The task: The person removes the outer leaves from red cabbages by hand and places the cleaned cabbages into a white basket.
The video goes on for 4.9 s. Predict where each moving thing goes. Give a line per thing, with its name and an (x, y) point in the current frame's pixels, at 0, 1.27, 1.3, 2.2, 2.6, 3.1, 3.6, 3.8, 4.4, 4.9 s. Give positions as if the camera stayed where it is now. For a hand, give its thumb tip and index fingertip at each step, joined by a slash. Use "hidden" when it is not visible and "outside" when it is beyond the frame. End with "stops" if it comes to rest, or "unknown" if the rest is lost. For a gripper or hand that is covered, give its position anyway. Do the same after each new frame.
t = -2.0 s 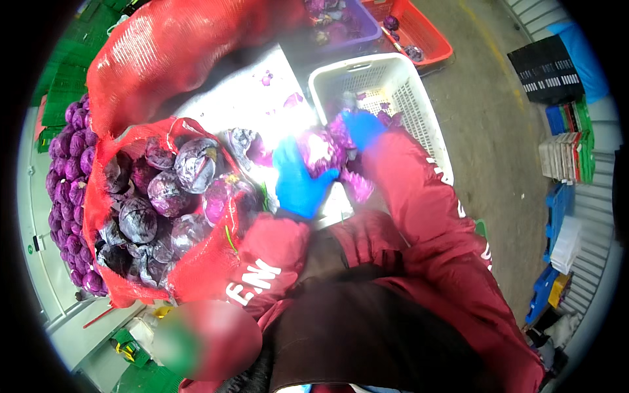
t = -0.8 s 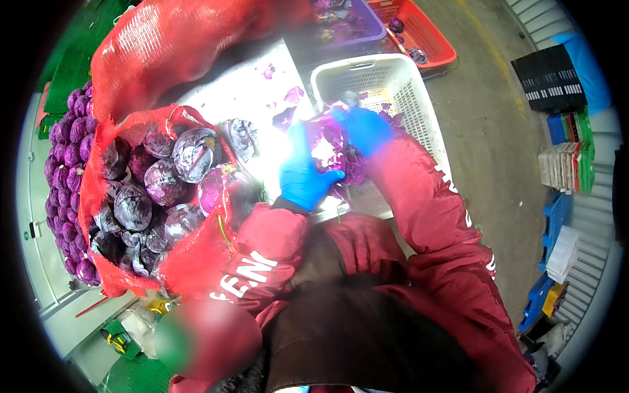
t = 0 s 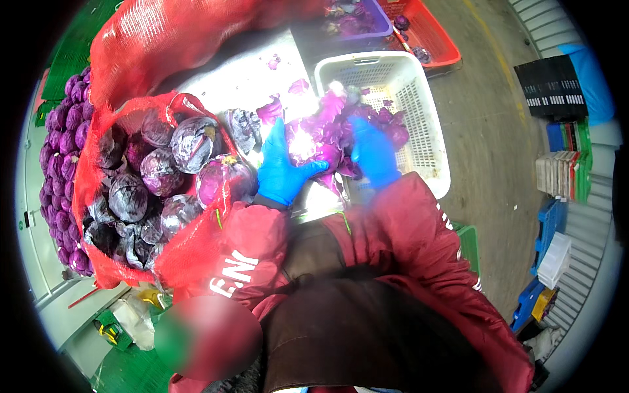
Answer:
red cabbage: (310, 145) (306, 143) (308, 144) (322, 147) (312, 154) (307, 146) (304, 145) (306, 145) (307, 155) (304, 154)
small knife: hidden (350, 137) (349, 135) (341, 108) (364, 107) (331, 115) (319, 135) (315, 133) (343, 100) (310, 130)
left hand: (322, 166)/(280, 121) (316, 163)/(275, 120) (317, 164)/(277, 119) (341, 171)/(291, 126) (313, 178)/(282, 130) (311, 162)/(292, 143) (329, 161)/(281, 120) (329, 162)/(285, 120) (323, 185)/(272, 138) (322, 181)/(275, 130)
right hand: (348, 131)/(348, 121) (336, 138)/(342, 124) (331, 135)/(339, 118) (333, 111)/(332, 110) (354, 118)/(366, 101) (316, 119)/(322, 112) (328, 148)/(338, 115) (324, 142)/(330, 108) (335, 110)/(348, 104) (330, 155)/(332, 129)

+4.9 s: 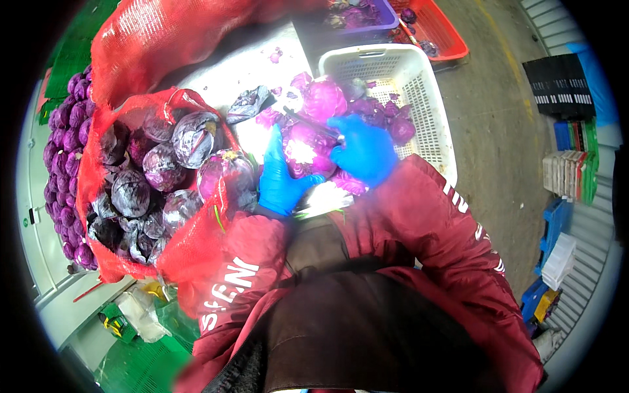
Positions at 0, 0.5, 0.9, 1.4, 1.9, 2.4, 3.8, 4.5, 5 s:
red cabbage: (307, 149) (301, 145) (280, 137) (263, 165) (158, 265) (93, 280) hidden hidden hidden
red cabbage: (224, 178) (224, 178) (224, 178) (224, 178) (224, 178) (224, 178) (224, 178) (221, 176) (239, 162)
small knife: (313, 125) (331, 108) (325, 127) (310, 132) (295, 136) (304, 114) (288, 124) (264, 156) (292, 158)
left hand: (324, 177)/(277, 125) (336, 174)/(312, 126) (296, 152)/(258, 116) (234, 178)/(252, 148) (146, 305)/(136, 269) (94, 300)/(88, 285) (98, 298)/(96, 280) (225, 198)/(200, 179) (244, 178)/(221, 142)
right hand: (333, 150)/(335, 124) (325, 139)/(330, 119) (323, 152)/(335, 112) (342, 137)/(343, 125) (294, 161)/(293, 159) (310, 139)/(308, 142) (289, 148)/(291, 148) (248, 169)/(258, 154) (270, 170)/(276, 151)

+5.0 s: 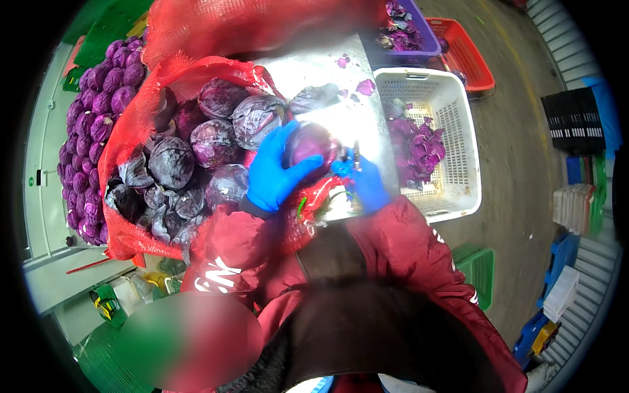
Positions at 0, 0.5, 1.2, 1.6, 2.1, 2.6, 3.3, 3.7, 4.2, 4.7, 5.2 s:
red cabbage: (308, 149) (347, 139) (347, 141) (355, 140) (364, 145) (369, 147) (368, 140) (371, 145) (379, 137) (382, 152) (382, 146)
small knife: (356, 155) (381, 154) (369, 162) (374, 154) (380, 152) (398, 156) (380, 140) (397, 109) (393, 136) (410, 124) (396, 133)
left hand: (317, 163)/(294, 127) (362, 162)/(345, 110) (363, 164)/(331, 111) (368, 162)/(338, 110) (380, 170)/(344, 117) (382, 160)/(348, 121) (391, 161)/(355, 119) (390, 173)/(368, 120) (399, 167)/(366, 109) (387, 184)/(363, 125) (393, 166)/(372, 122)
right hand: (336, 163)/(338, 147) (368, 161)/(378, 154) (371, 175)/(374, 173) (376, 164)/(378, 164) (378, 174)/(382, 170) (398, 165)/(410, 130) (379, 143)/(386, 122) (395, 135)/(405, 132) (387, 142)/(397, 116) (400, 136)/(408, 130) (386, 139)/(393, 119)

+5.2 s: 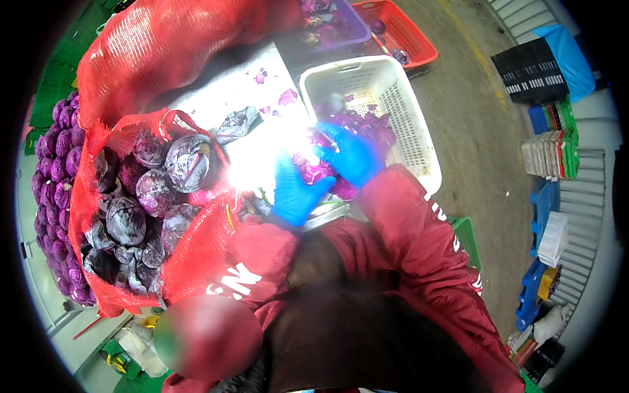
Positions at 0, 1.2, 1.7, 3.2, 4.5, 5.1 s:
red cabbage: (310, 159) (311, 143) (318, 149) (315, 151) (318, 155) (323, 165)
small knife: (324, 140) (322, 114) (329, 117) (317, 114) (305, 117) (351, 122)
left hand: (326, 176)/(292, 138) (330, 157)/(291, 121) (329, 174)/(300, 127) (338, 181)/(287, 129) (339, 177)/(286, 138) (333, 190)/(295, 140)
right hand: (314, 150)/(320, 125) (320, 130)/(329, 116) (327, 124)/(333, 118) (318, 123)/(322, 114) (313, 145)/(314, 123) (339, 140)/(345, 132)

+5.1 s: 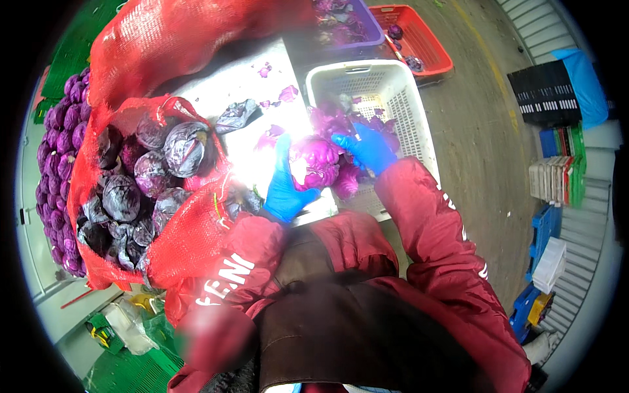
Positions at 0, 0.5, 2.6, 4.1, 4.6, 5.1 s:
red cabbage: (314, 163) (275, 149) (248, 177) (295, 143) (315, 148) (297, 161)
small knife: (350, 123) (353, 132) (297, 152) (309, 142) (313, 140) (317, 138)
left hand: (322, 189)/(289, 136) (287, 158)/(265, 126) (264, 185)/(265, 157) (325, 157)/(293, 121) (330, 170)/(296, 126) (322, 181)/(284, 144)
right hand: (335, 140)/(343, 133) (334, 141)/(333, 143) (280, 173)/(269, 126) (319, 153)/(326, 116) (318, 117)/(318, 107) (312, 144)/(319, 114)

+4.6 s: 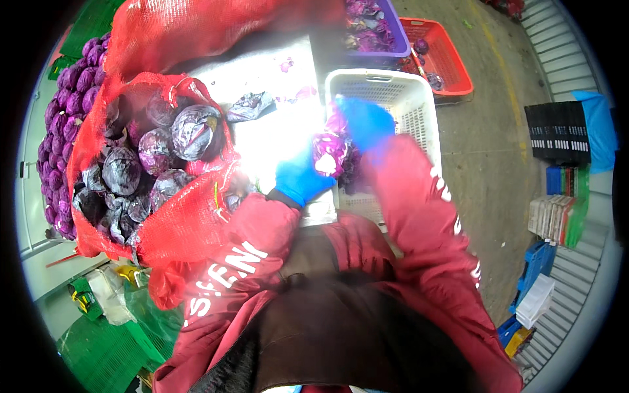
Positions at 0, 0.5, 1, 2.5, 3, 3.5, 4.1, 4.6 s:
red cabbage: (324, 153) (304, 163) (301, 165) (317, 185) (303, 187) (276, 169) (278, 164) (291, 158)
small knife: (324, 145) (328, 144) (345, 139) (320, 151) (381, 120) (331, 172) (333, 142) (336, 159)
left hand: (335, 177)/(309, 127) (326, 187)/(293, 144) (309, 194)/(282, 148) (324, 213)/(307, 158) (296, 194)/(285, 162) (242, 166)/(276, 149) (294, 181)/(264, 154) (302, 178)/(281, 135)
right hand: (331, 122)/(333, 111) (322, 149)/(333, 120) (348, 147)/(356, 140) (312, 161)/(307, 152) (367, 131)/(371, 148) (313, 178)/(322, 146) (317, 152)/(319, 157) (322, 162)/(333, 144)

